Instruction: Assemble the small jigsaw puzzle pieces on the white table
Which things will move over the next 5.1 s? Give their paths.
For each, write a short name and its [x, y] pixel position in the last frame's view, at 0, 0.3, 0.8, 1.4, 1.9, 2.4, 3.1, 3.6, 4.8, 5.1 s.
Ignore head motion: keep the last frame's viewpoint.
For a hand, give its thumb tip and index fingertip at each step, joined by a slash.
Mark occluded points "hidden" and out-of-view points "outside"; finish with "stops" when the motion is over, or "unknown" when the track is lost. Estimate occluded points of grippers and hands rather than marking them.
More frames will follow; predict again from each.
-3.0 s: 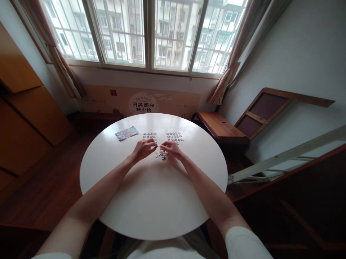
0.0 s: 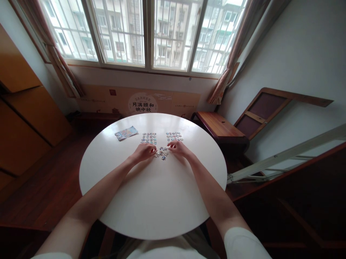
small bluish jigsaw piece: hidden [167, 149] [168, 147] [161, 146] stops
left hand: [156, 150]/[155, 153] [157, 151]/[155, 153] [158, 150]/[158, 151] [160, 150]/[161, 145] [161, 150]/[161, 147] [159, 148]/[158, 145] [159, 148]/[159, 146] [159, 148]/[159, 147] [151, 142]/[153, 141] [158, 148]/[159, 144]
right hand: [169, 148]/[167, 147] [169, 149]/[167, 149] [170, 147]/[170, 149] [162, 146]/[161, 148] stops

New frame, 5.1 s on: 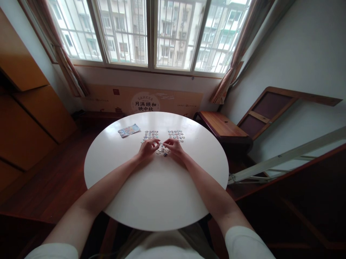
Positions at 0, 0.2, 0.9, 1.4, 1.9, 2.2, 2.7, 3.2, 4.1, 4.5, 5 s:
left hand: [160, 145]/[161, 141] [161, 145]/[161, 142] [156, 144]/[160, 144] [159, 147]/[160, 147] [158, 146]/[160, 146] [160, 148]/[161, 149] [157, 144]/[161, 143] [159, 147]/[162, 147] [158, 145]/[160, 145] stops

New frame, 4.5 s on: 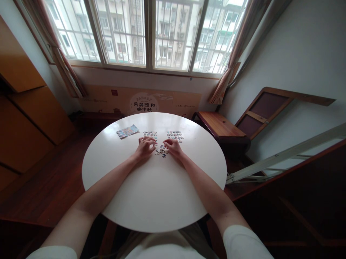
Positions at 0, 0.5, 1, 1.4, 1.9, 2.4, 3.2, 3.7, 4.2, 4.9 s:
small jigsaw piece: hidden hidden hidden hidden hidden hidden [159, 151] [159, 151] [159, 144] [160, 145]
left hand: [155, 145]/[157, 145] [155, 145]/[157, 143] [155, 146]/[157, 147] [154, 146]/[157, 145] [154, 146]/[157, 145] [155, 147]/[158, 147] [153, 144]/[155, 144] [159, 153]/[159, 151] [158, 147]/[159, 143] [160, 146]/[160, 146]

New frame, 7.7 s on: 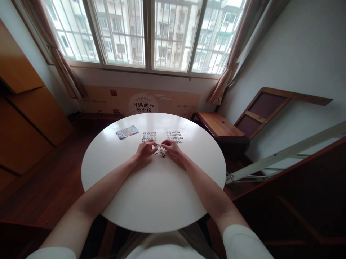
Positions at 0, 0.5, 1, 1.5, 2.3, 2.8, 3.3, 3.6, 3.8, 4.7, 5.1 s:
small jigsaw piece: [160, 145] [160, 145] [183, 138] [183, 142] stops
right hand: [161, 145]/[161, 146] [161, 146]/[162, 146] [185, 139]/[185, 140] [185, 142]/[185, 142] [184, 143]/[184, 142] [185, 142]/[184, 142] [183, 140]/[183, 140] [171, 143]/[170, 143] [166, 147]/[164, 146] [167, 148]/[167, 148] [165, 146]/[164, 145]

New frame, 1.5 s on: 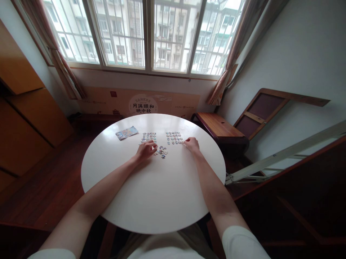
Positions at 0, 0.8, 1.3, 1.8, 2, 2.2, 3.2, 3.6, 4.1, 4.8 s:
right hand: [184, 143]/[185, 143] [184, 143]/[184, 143] [185, 143]/[184, 143] [183, 141]/[183, 141] [171, 144]/[170, 144] [166, 148]/[165, 146] [167, 149]/[167, 149] [165, 147]/[164, 146] [163, 147]/[162, 146] [162, 148]/[160, 147]

